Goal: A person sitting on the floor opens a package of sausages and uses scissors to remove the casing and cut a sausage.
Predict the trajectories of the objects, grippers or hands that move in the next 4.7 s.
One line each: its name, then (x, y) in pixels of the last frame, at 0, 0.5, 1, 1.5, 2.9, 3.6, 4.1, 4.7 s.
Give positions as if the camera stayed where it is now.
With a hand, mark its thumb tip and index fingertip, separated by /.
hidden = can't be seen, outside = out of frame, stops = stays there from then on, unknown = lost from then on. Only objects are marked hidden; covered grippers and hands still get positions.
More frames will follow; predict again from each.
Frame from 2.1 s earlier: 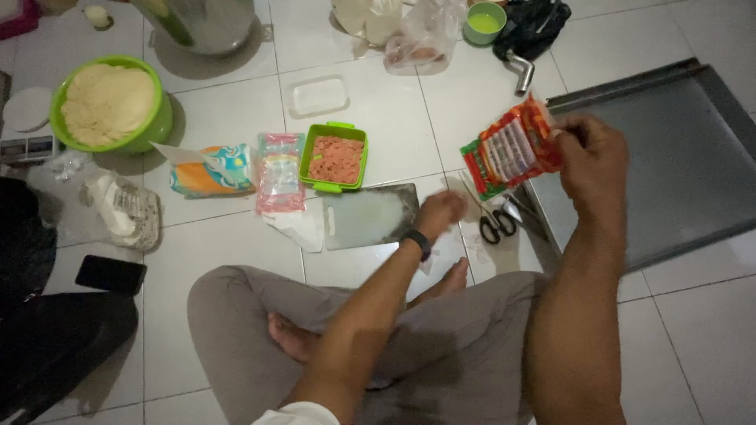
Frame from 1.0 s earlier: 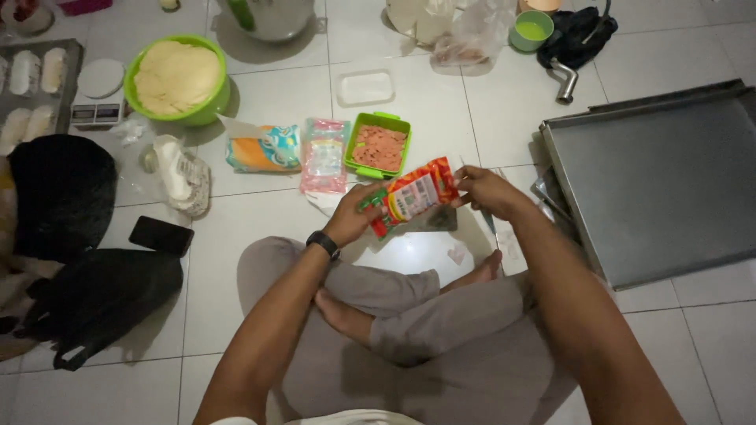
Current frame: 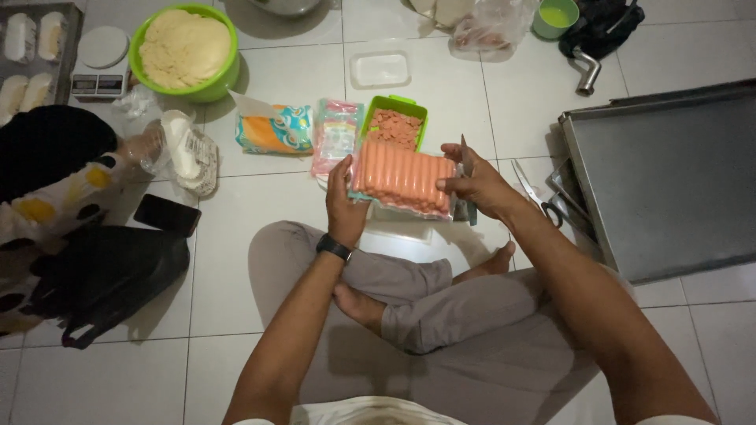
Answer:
package of sausages: (403, 179) (407, 197) (408, 210) (406, 205) (386, 205) (384, 203) (389, 205) (428, 196)
black-handled scissors: (537, 199) (537, 199) (537, 199) (537, 199) (537, 199) (519, 197) (522, 196) (517, 233)
teal-handled knife: (468, 181) (470, 190) (471, 198) (466, 195) (490, 222) stops
left hand: (374, 187)/(349, 156) (382, 201)/(370, 177) (394, 211)/(381, 190) (379, 195)/(359, 173) (361, 194)/(366, 185) (355, 193)/(366, 184) (361, 192)/(368, 188) (406, 187)/(405, 177)
right hand: (436, 189)/(445, 151) (439, 198)/(440, 173) (441, 197)/(442, 197) (435, 183)/(440, 192) (523, 200)/(531, 199) (522, 221)/(539, 219) (527, 197)/(551, 227) (523, 267)/(523, 241)

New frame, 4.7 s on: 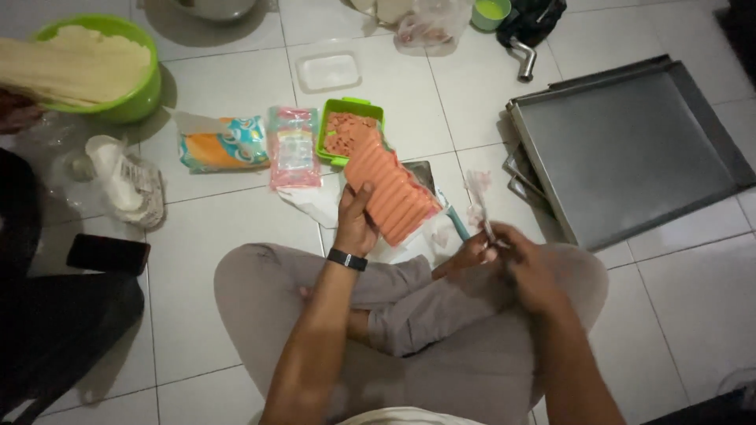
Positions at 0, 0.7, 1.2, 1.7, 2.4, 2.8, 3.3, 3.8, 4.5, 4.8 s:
package of sausages: (390, 190) (390, 188) (393, 189) (392, 189) (390, 189) (391, 190) (397, 193) (398, 194) (399, 193) (407, 196)
black-handled scissors: (490, 234) (433, 214) (425, 209) (431, 213) (429, 211) (429, 212) (431, 210) stops
left hand: (368, 183)/(365, 172) (370, 182)/(364, 177) (375, 182)/(368, 179) (373, 184)/(367, 180) (370, 184)/(367, 179) (371, 184)/(367, 179) (379, 188)/(373, 180) (380, 189)/(373, 181) (378, 186)/(374, 181) (386, 189)/(382, 184)
right hand: (490, 254)/(486, 227) (464, 267)/(454, 239) (464, 264)/(457, 237) (467, 271)/(460, 240) (469, 270)/(462, 239) (468, 273)/(463, 242) (472, 273)/(465, 241) (473, 276)/(466, 245) (470, 274)/(463, 244) (461, 269)/(456, 245)

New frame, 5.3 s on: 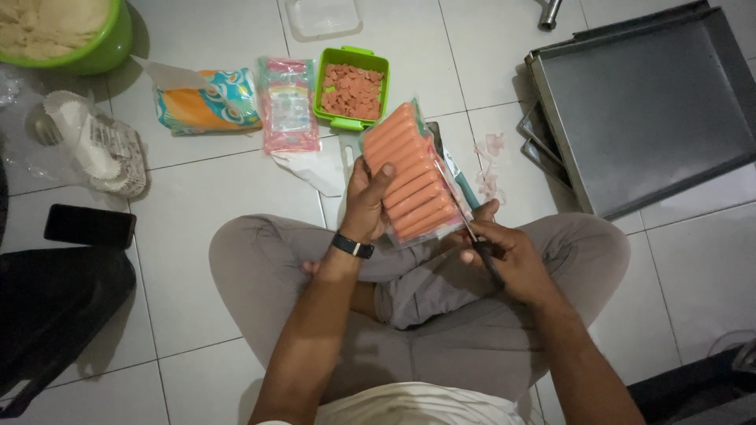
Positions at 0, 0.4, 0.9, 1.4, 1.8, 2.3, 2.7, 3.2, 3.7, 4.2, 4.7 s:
package of sausages: (410, 171) (409, 172) (416, 175) (412, 174) (419, 180) (419, 181) (424, 185) (423, 184) (424, 186) (428, 190) (434, 196)
left hand: (389, 161)/(380, 156) (389, 162)/(380, 155) (402, 170)/(390, 156) (400, 171)/(388, 153) (409, 179)/(394, 158) (408, 179)/(395, 156) (417, 187)/(402, 156) (412, 185)/(401, 157) (414, 187)/(403, 156) (420, 192)/(406, 160) (426, 199)/(415, 163)
right hand: (467, 256)/(462, 227) (463, 259)/(457, 231) (464, 254)/(458, 230) (462, 255)/(458, 230) (462, 249)/(458, 226) (458, 249)/(458, 227) (459, 245)/(459, 226) (459, 247)/(463, 229) (460, 246)/(461, 227) (458, 241)/(460, 220) (464, 235)/(464, 222)

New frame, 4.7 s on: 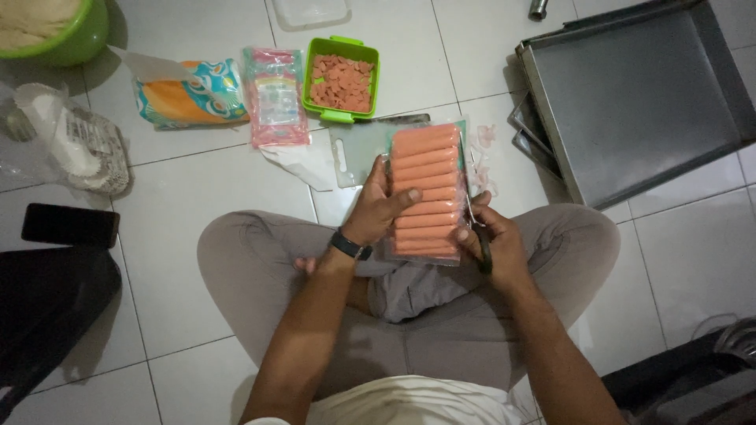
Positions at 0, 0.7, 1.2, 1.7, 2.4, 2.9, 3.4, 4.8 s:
package of sausages: (426, 191) (426, 190) (428, 193) (433, 199) (437, 203) (441, 207) (439, 212) (364, 169)
black-handled scissors: (472, 215) (471, 211) (474, 209) (479, 204) (484, 200) (491, 197) (496, 189) (486, 148)
left hand: (419, 194)/(408, 158) (417, 193)/(405, 155) (420, 200)/(409, 158) (424, 207)/(414, 163) (428, 209)/(420, 165) (432, 217)/(426, 168) (431, 218)/(426, 169) (322, 154)/(346, 168)
right hand: (457, 230)/(457, 216) (456, 230)/(458, 216) (455, 224)/(458, 210) (461, 218)/(462, 208) (462, 218)/(465, 206) (465, 207)/(466, 198) (472, 201)/(472, 196) (480, 177)/(483, 166)

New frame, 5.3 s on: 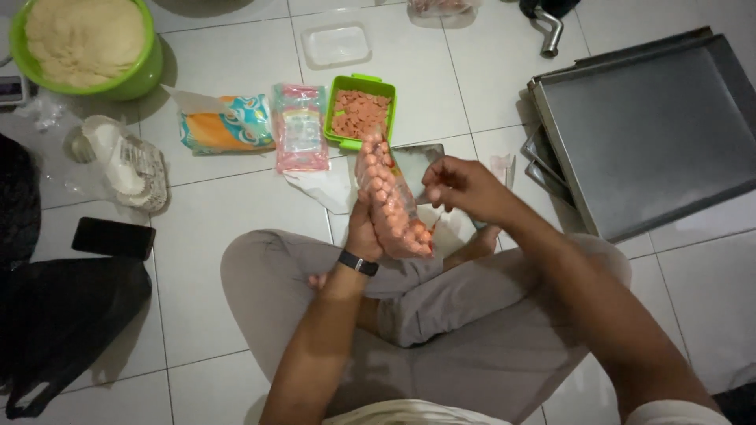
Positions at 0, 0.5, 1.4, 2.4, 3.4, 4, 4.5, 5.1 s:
package of sausages: (392, 198) (412, 200) (479, 154) (486, 155) (491, 145) (484, 152) stops
black-handled scissors: (509, 177) (509, 177) (509, 177) (509, 177) (509, 177) (509, 177) (509, 177) (506, 205)
single sausage: hidden hidden hidden hidden hidden (431, 185) (396, 180) (413, 186)
left hand: (358, 189)/(377, 199) (378, 183)/(400, 193) (480, 159)/(479, 159) (464, 215)/(461, 196) (432, 222)/(433, 188) (426, 197)/(422, 180) (387, 172)/(391, 165) (416, 183)/(417, 174)
right hand: (431, 195)/(429, 184) (427, 198)/(428, 203) (491, 148)/(490, 139) (479, 171)/(484, 165) (464, 161)/(485, 161) (454, 181)/(440, 178) (493, 166)/(491, 161) (503, 205)/(506, 195)

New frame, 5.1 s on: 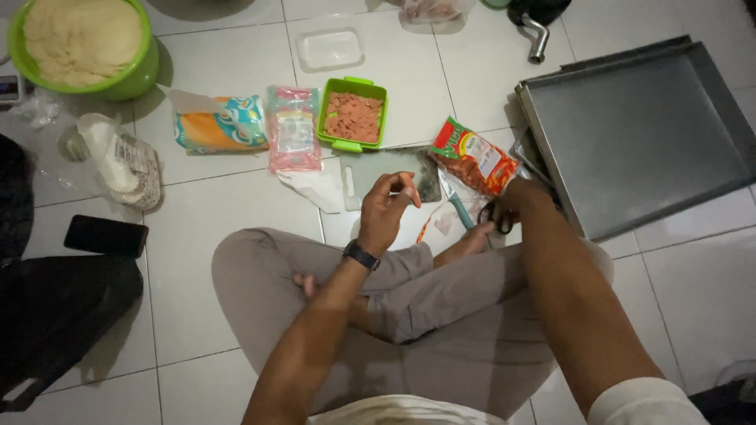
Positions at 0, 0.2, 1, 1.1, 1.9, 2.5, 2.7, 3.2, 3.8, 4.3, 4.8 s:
black-handled scissors: (500, 209) (500, 208) (501, 211) (502, 210) (491, 196) (421, 207) (421, 206) (418, 204) (426, 195) (408, 201) (408, 202)
single sausage: (409, 189) (415, 195) (393, 187) (392, 186) (425, 216) (409, 217) (408, 217) (411, 212) (396, 183) (384, 181) (379, 180)
left hand: (412, 186)/(413, 178) (419, 191)/(419, 184) (382, 176)/(375, 162) (378, 178)/(373, 168) (424, 204)/(433, 196) (416, 194)/(422, 205) (415, 192)/(421, 201) (411, 191)/(421, 190) (389, 184)/(387, 169) (378, 183)/(377, 168) (376, 183)/(371, 171)
right hand: (499, 210)/(502, 200) (495, 215)/(503, 211) (489, 204)/(507, 208) (494, 208)/(504, 206) (516, 215)/(508, 211) (427, 226)/(419, 209) (437, 229)/(420, 205) (431, 233)/(426, 194) (412, 227)/(426, 184) (410, 233)/(410, 192) (416, 233)/(408, 190)

